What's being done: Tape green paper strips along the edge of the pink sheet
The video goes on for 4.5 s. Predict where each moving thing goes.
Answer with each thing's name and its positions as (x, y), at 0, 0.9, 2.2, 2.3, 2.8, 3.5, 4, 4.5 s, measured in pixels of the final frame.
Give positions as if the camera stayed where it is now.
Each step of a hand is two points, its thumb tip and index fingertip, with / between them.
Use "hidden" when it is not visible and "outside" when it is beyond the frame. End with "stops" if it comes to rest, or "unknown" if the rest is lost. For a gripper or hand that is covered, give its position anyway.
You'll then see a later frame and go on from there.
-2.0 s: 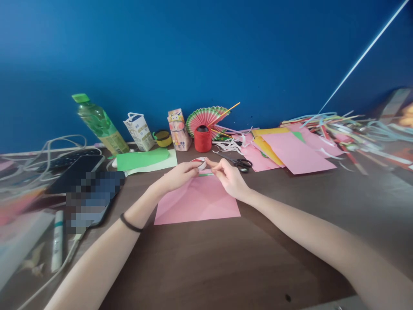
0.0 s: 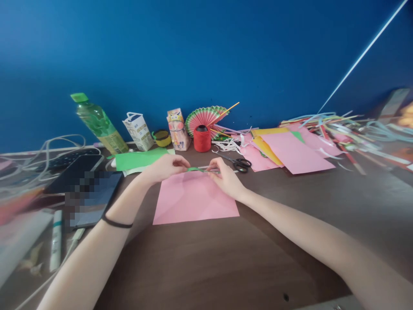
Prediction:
green paper strip: (197, 170) (210, 166) (213, 172) stops
left hand: (166, 168)/(166, 168) (175, 174)/(175, 173) (178, 177)/(180, 175) stops
right hand: (189, 174)/(188, 167) (203, 156)/(201, 154) (185, 172)/(186, 175) stops

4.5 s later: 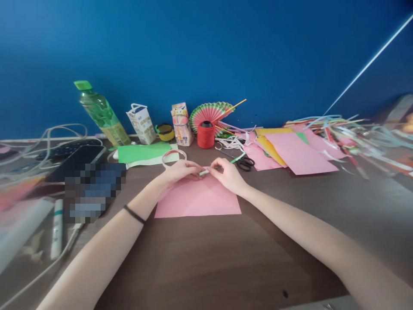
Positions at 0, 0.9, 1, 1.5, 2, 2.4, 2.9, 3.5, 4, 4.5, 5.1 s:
right hand: (188, 168)/(191, 170) (188, 168)/(191, 171) (189, 167)/(191, 171) (189, 168)/(188, 171) (188, 168)/(190, 172) (188, 169)/(190, 172) (190, 168)/(188, 172) (186, 170)/(189, 174) (191, 167)/(191, 171) stops

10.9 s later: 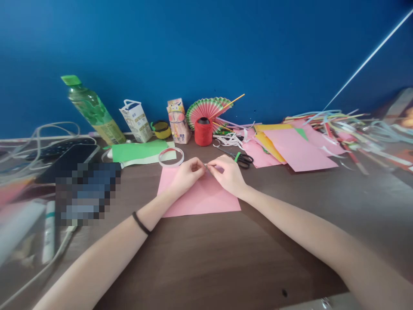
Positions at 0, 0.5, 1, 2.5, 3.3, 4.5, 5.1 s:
green paper strip: (223, 164) (223, 165) (223, 164) (223, 164) (213, 164) (203, 155) (195, 158)
white tape backing strip: hidden hidden hidden (207, 164) (245, 137) hidden hidden
left hand: (182, 169)/(182, 171) (183, 169)/(183, 172) (183, 169)/(183, 171) (182, 171)/(182, 172) (176, 157)/(172, 159) (164, 154)/(167, 154) (183, 164)/(183, 171)
right hand: (187, 166)/(186, 169) (188, 166)/(186, 170) (189, 166)/(187, 169) (190, 166)/(189, 168) (225, 136)/(223, 138) (194, 160)/(197, 168) (191, 164)/(189, 169)

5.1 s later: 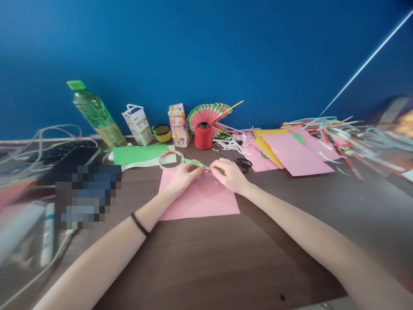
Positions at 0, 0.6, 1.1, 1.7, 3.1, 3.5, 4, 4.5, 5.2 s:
left hand: (183, 168)/(183, 174) (185, 168)/(185, 174) (186, 171)/(187, 174) (187, 172)/(186, 176) (169, 159)/(166, 160) (166, 155)/(165, 160) (183, 166)/(184, 171) (183, 163)/(181, 173) (186, 168)/(185, 175)
right hand: (191, 168)/(189, 173) (190, 169)/(190, 175) (191, 171)/(191, 176) (190, 172)/(190, 177) (217, 149)/(209, 145) (195, 165)/(192, 167) (188, 169)/(189, 166) (189, 170)/(189, 174) (190, 171)/(190, 175)

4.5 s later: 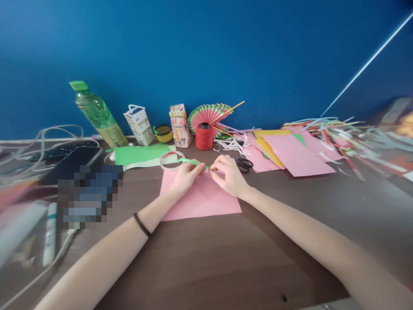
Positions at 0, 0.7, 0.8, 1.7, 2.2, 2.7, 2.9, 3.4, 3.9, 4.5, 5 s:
green paper strip: (192, 161) (192, 164) (192, 164) (191, 164) (190, 164) (190, 164) (191, 164) (183, 159) (186, 161) (193, 164) (193, 165)
white tape backing strip: hidden hidden hidden hidden hidden hidden (211, 169) (246, 146) hidden hidden hidden
left hand: (184, 163)/(183, 174) (187, 169)/(186, 175) (188, 168)/(186, 175) (187, 167)/(186, 174) (186, 167)/(185, 174) (186, 167)/(186, 173) (184, 165)/(183, 172) (173, 157)/(171, 160) (180, 160)/(177, 169) (184, 165)/(182, 172) (184, 164)/(181, 173)
right hand: (191, 170)/(190, 174) (191, 171)/(192, 176) (192, 171)/(192, 176) (193, 171)/(192, 176) (191, 171)/(191, 176) (192, 170)/(193, 176) (195, 167)/(195, 173) (230, 143)/(225, 149) (190, 168)/(191, 160) (188, 171)/(188, 169) (189, 170)/(191, 171)

